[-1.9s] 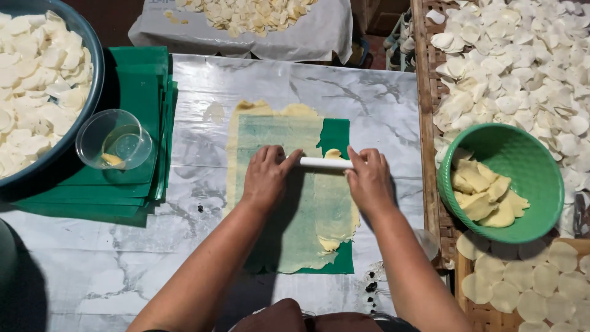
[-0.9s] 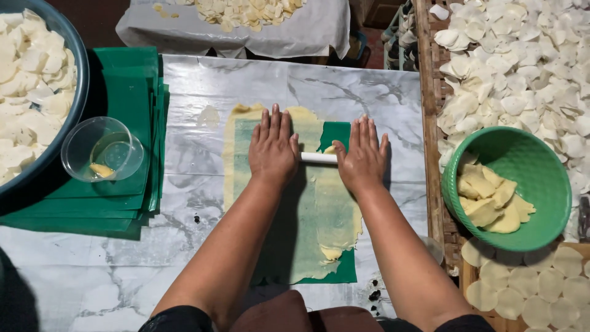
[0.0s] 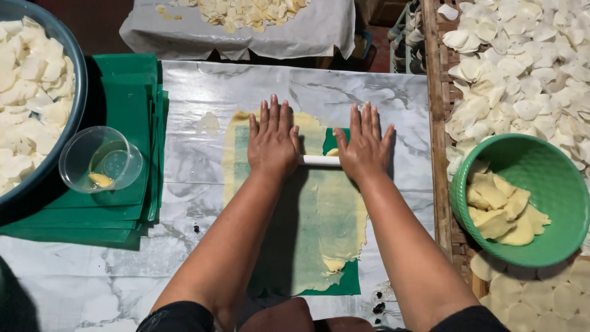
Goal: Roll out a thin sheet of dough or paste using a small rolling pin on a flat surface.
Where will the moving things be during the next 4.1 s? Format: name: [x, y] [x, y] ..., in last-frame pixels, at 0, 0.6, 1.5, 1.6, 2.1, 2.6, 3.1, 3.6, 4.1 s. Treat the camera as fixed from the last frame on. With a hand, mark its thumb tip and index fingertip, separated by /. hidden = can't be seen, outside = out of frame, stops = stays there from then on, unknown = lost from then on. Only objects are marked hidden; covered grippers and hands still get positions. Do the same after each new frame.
white rolling pin: [319, 160] [312, 187] [319, 156] [318, 153] [318, 158] [322, 150] [319, 153] [319, 158] [318, 149]
left hand: [298, 127]/[284, 103] [289, 191]/[280, 162] [300, 159]/[302, 136] [299, 157]/[303, 136] [306, 157]/[307, 137] [306, 129]/[300, 109] [300, 138]/[295, 113] [301, 141]/[290, 118] [299, 119]/[287, 96]
right hand: [333, 129]/[354, 107] [331, 193]/[347, 167] [341, 155]/[354, 134] [341, 154]/[352, 136] [336, 159]/[350, 136] [339, 127]/[354, 108] [339, 144]/[358, 124] [335, 145]/[356, 125] [333, 117]/[353, 99]

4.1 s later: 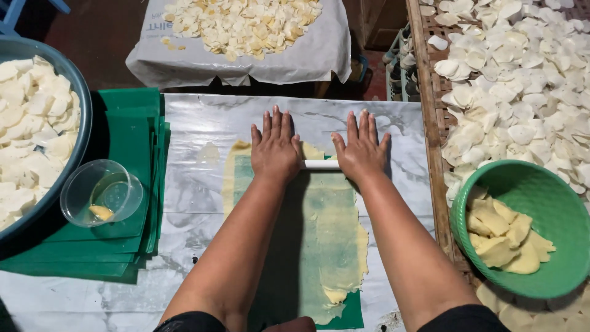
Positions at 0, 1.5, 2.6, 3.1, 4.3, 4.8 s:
white rolling pin: [318, 164] [318, 170] [321, 157] [316, 150] [313, 257] [313, 261]
left hand: [298, 136]/[286, 114] [298, 147]/[287, 127] [294, 108]/[276, 87] [293, 135]/[284, 117] [291, 239]/[281, 212] [293, 244]/[282, 216]
right hand: [332, 133]/[351, 115] [335, 139]/[351, 118] [345, 106]/[364, 89] [361, 170]/[359, 158] [333, 250]/[346, 222] [333, 256]/[350, 226]

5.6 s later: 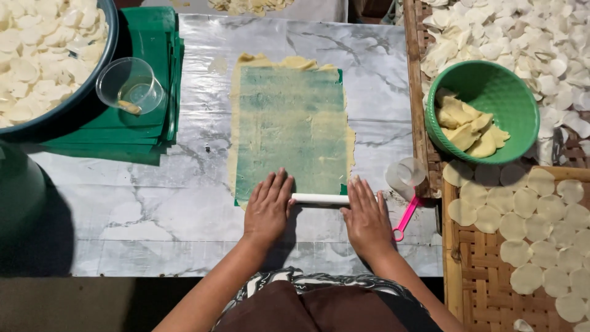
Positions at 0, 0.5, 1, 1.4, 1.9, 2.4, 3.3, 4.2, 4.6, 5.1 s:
white rolling pin: [317, 198] [317, 169] [314, 130] [313, 122] [315, 105] [317, 91] [319, 85] [304, 140] [299, 167] [301, 167]
left hand: [294, 201]/[291, 178] [289, 178]/[286, 159] [297, 100]/[288, 82] [289, 104]/[279, 81] [296, 69]/[284, 53] [297, 68]/[288, 50] [298, 46]/[281, 26] [289, 133]/[282, 125] [300, 166]/[295, 143] [300, 169]/[296, 146]
right hand: [342, 210]/[349, 183] [343, 182]/[349, 156] [331, 102]/[345, 81] [341, 115]/[356, 93] [333, 77]/[349, 59] [339, 74]/[357, 58] [334, 48]/[357, 34] [338, 154]/[333, 140] [429, 137]/[435, 135] [485, 125]/[485, 123]

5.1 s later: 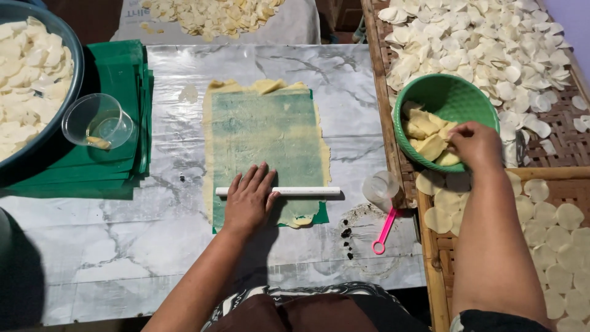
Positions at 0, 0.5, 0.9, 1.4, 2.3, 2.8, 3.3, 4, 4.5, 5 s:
white rolling pin: [278, 191] [279, 193] [278, 194] [279, 195] [257, 178] [291, 198] [303, 204] [305, 196] [306, 196] [303, 190]
small piece of yellow dough: [452, 140] [452, 139] [453, 135] [455, 135] [310, 203] [307, 207] stops
left hand: [277, 193]/[272, 171] [277, 194]/[274, 172] [276, 195]/[274, 172] [278, 196]/[274, 174] [255, 187]/[246, 178] [294, 205]/[296, 193] [292, 198]/[288, 180] [286, 181]/[277, 160] [285, 183]/[276, 160] [280, 172]/[269, 151]
right hand: [451, 139]/[451, 136] [443, 138]/[454, 142] [461, 142]/[455, 135] [454, 141]/[468, 134] [327, 205]/[319, 196] [326, 203]/[317, 190] [328, 199]/[327, 186] [320, 183]/[332, 161] [322, 186]/[336, 164] [316, 174]/[332, 150]

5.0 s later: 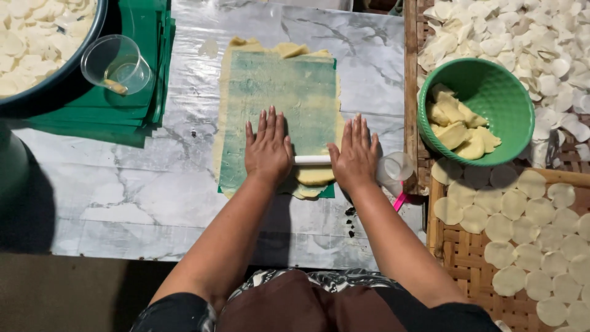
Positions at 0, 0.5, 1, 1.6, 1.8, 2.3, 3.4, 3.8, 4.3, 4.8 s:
white rolling pin: [312, 160] [312, 172] [315, 165] [312, 155] [311, 167] [311, 164] [310, 180] stops
left hand: [290, 138]/[281, 114] [294, 161]/[292, 143] [294, 145]/[290, 121] [293, 126]/[283, 102] [295, 154]/[288, 129] [292, 162]/[290, 143] [287, 166]/[285, 141] [285, 156]/[281, 128] stops
right hand: [327, 145]/[348, 122] [341, 184]/[345, 159] [334, 154]/[353, 135] [331, 130]/[354, 110] [328, 163]/[349, 136] [352, 182]/[341, 168] [339, 187]/[345, 175] [337, 165]/[354, 144] [332, 185]/[340, 169] [328, 176]/[340, 151]

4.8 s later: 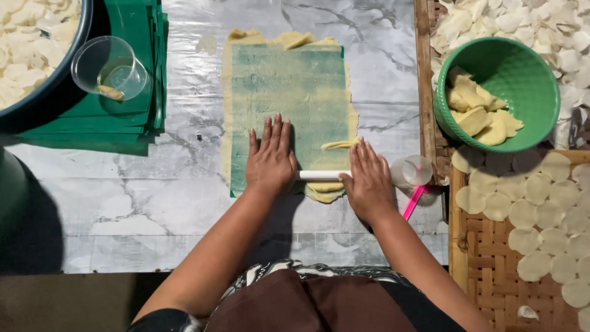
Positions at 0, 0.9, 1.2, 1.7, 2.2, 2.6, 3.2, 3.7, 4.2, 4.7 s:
white rolling pin: [320, 175] [320, 176] [323, 183] [324, 185] [322, 189] [321, 176] [320, 140] [315, 152] [315, 159] [312, 188]
left hand: [292, 153]/[287, 122] [297, 141]/[286, 109] [299, 164]/[292, 133] [301, 167]/[294, 137] [299, 189]/[287, 158] [283, 177]/[289, 166] [295, 110]/[285, 85] [289, 139]/[281, 113] [289, 126]/[280, 101] [287, 185]/[279, 158]
right hand: [340, 174]/[352, 147] [346, 141]/[361, 115] [345, 165]/[359, 138] [348, 175]/[362, 148] [346, 196]/[361, 169] [363, 188]/[360, 168] [343, 116]/[359, 91] [341, 140]/[355, 115] [342, 127]/[356, 101] [340, 183]/[347, 156]

